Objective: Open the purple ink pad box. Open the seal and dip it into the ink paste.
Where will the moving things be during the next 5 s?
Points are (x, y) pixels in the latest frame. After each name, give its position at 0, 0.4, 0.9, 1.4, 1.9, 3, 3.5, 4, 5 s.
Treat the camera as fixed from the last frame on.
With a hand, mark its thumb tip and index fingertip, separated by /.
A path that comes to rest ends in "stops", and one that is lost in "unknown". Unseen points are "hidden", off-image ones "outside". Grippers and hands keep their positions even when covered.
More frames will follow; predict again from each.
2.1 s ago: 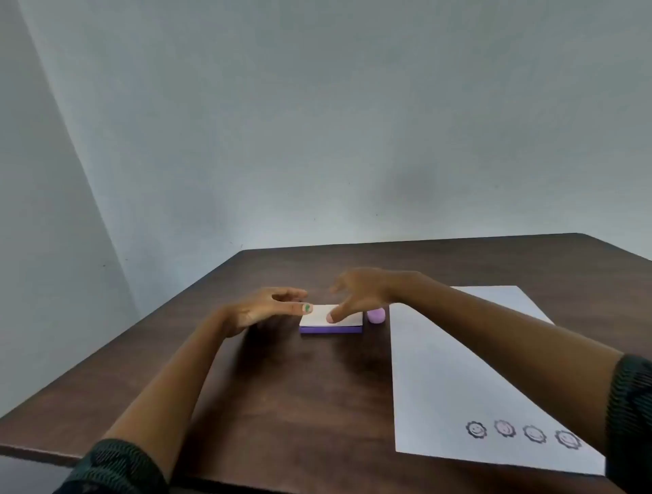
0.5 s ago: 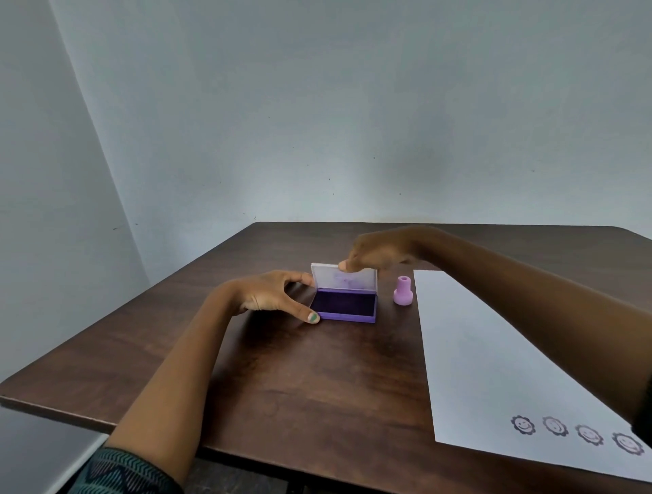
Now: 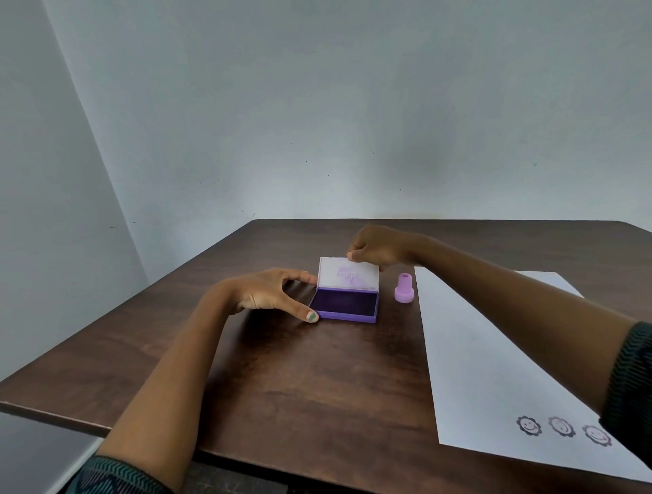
small pink seal stamp: (404, 288) (404, 288) (404, 288) (404, 288) (404, 288) (453, 246) (462, 237) (463, 241) (391, 269)
pink seal cap with yellow sticker: hidden hidden hidden hidden hidden (445, 243) (444, 244) (410, 291) (404, 298)
left hand: (317, 316)/(326, 286) (316, 318)/(325, 277) (319, 318)/(331, 285) (319, 319)/(330, 279) (344, 292)/(335, 261) (451, 251)/(446, 230) (446, 253)/(447, 239) (420, 290)/(407, 282) (318, 298)/(318, 273)
right hand: (353, 254)/(369, 257) (355, 267)/(374, 269) (353, 270)/(370, 278) (362, 261)/(386, 259) (394, 295)/(394, 289) (458, 248)/(444, 236) (467, 240)/(457, 226) (468, 244)/(462, 232) (392, 266)/(380, 264)

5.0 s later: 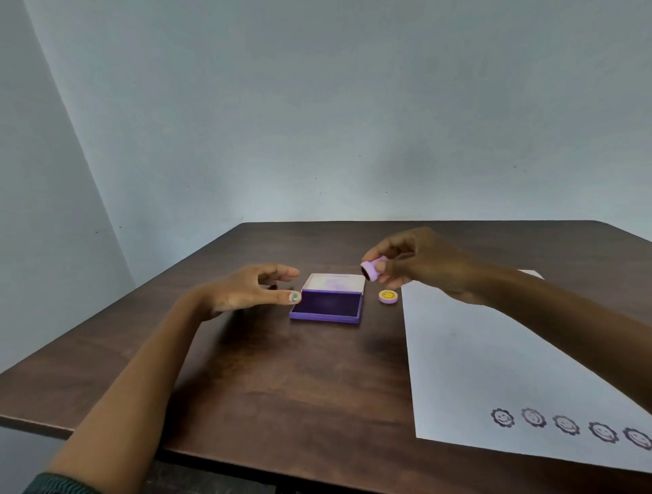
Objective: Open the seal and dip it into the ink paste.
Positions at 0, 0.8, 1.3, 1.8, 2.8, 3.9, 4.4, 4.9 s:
small pink seal stamp: (373, 269) (309, 286) (308, 289) (307, 291) (307, 291) (308, 296) (307, 293) (328, 254)
left hand: (302, 299)/(303, 275) (297, 319)/(305, 289) stops
right hand: (374, 266)/(363, 264) (307, 290)/(298, 276) (307, 292)/(298, 281) (307, 291)/(296, 283) (306, 292)/(297, 282) (298, 296)/(305, 280) (302, 297)/(296, 286) (337, 250)/(322, 244)

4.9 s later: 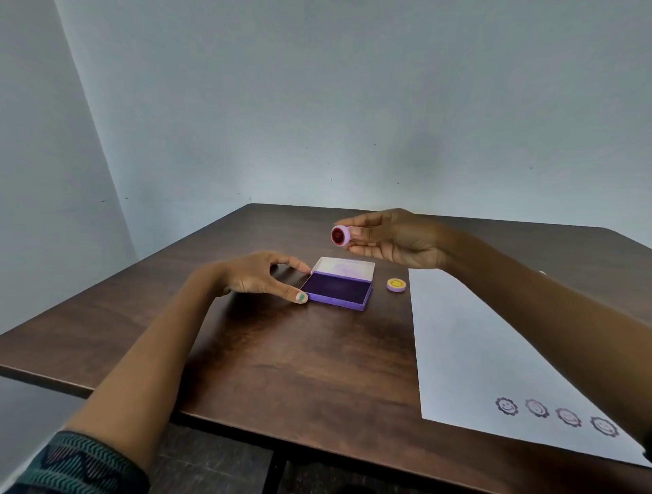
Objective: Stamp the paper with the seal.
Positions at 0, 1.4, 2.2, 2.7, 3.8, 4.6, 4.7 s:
purple ink pad box with white lid: (339, 284) (388, 314) stops
small pink seal stamp: (341, 236) (492, 383) (489, 397) (484, 396) (493, 396) (531, 324) (529, 318)
left hand: (306, 295)/(314, 271) (456, 396)/(454, 333) (453, 399)/(453, 332) (449, 396)/(451, 336) (449, 402)/(452, 338) (450, 395)/(455, 331) (451, 388)/(454, 326)
right hand: (350, 233)/(336, 227) (491, 390)/(464, 364) (483, 410)/(457, 381) (481, 408)/(469, 395) (487, 414)/(466, 389) (554, 333)/(531, 312) (551, 325)/(528, 307)

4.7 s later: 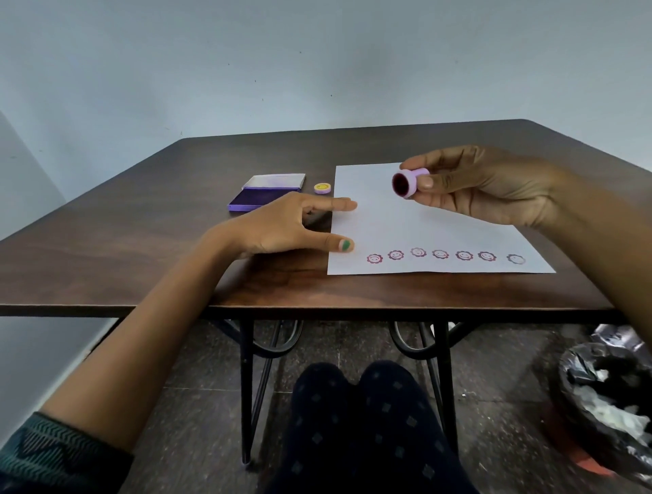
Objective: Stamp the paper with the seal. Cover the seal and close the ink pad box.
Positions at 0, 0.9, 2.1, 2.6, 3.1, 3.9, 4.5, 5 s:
small pink seal stamp: (409, 183) (364, 144) (377, 120) (373, 124) (373, 128) (372, 134) (336, 159) (326, 180)
pink seal cap with yellow sticker: (322, 187) hidden (353, 125) (357, 127) (359, 130) (360, 138) (331, 168) (326, 190)
left hand: (349, 250)/(362, 209) (334, 192)/(335, 190) (350, 121)/(354, 111) (355, 125)/(362, 112) (355, 128)/(362, 117) (360, 139)/(359, 129) (275, 110)/(285, 117) (259, 150)/(264, 158)
right hand: (426, 186)/(406, 173) (368, 142)/(359, 131) (379, 121)/(375, 108) (374, 127)/(371, 111) (369, 132)/(370, 115) (367, 143)/(369, 125) (339, 160)/(328, 141) (328, 178)/(313, 168)

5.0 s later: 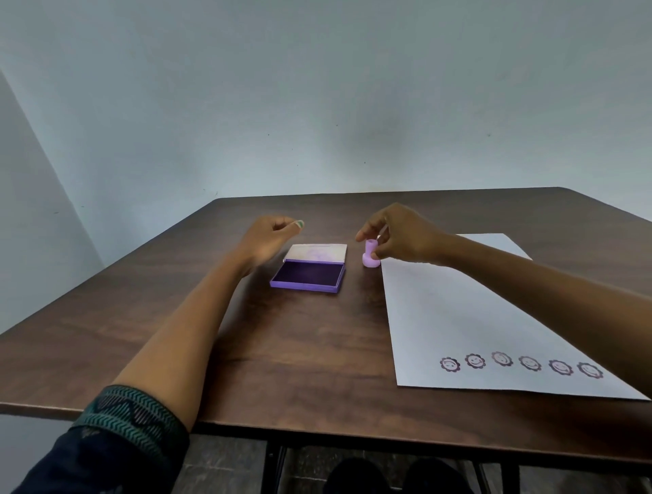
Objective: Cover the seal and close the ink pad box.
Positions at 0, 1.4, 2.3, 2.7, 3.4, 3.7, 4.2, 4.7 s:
purple ink pad box with white lid: (311, 269) (309, 266) (311, 277) (310, 281) (306, 279) (303, 280) stops
left hand: (303, 222)/(305, 228) (292, 239)/(294, 241) (283, 261)/(290, 252) (289, 282)/(297, 263) (284, 294)/(295, 267) (285, 296)/(294, 265) (280, 297)/(292, 267) (279, 297)/(291, 265)
right hand: (375, 253)/(359, 241) (345, 234)/(348, 234) (340, 246)/(333, 247) (330, 277)/(326, 273) (302, 285)/(302, 248) (299, 286)/(299, 249) (298, 290)/(303, 264) (295, 292)/(299, 263)

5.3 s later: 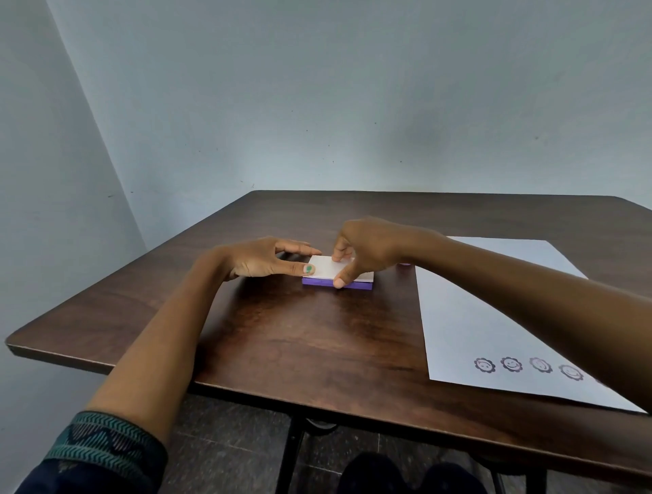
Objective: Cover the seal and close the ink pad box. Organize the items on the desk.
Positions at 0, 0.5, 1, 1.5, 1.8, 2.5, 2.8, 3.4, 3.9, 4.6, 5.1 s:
purple ink pad box with white lid: (337, 272) (339, 269) (340, 269) (341, 269) (341, 269) (340, 270) (340, 269) (349, 265) stops
left hand: (313, 271)/(326, 254) (314, 285)/(322, 261) (315, 286)/(325, 262) (318, 285)/(323, 261) (315, 282)/(323, 260) (322, 274)/(332, 251) (322, 272)/(330, 253) (326, 242)/(332, 236) (366, 247)/(366, 222) (333, 236)/(320, 217) (358, 268)/(314, 234)
right hand: (332, 283)/(332, 256) (336, 278)/(325, 247) (341, 278)/(331, 251) (338, 277)/(328, 253) (339, 278)/(331, 253) (345, 278)/(335, 253) (348, 276)/(346, 257) (353, 253)/(357, 232) (388, 208)/(383, 213) (412, 207)/(409, 204) (454, 270)/(456, 243)

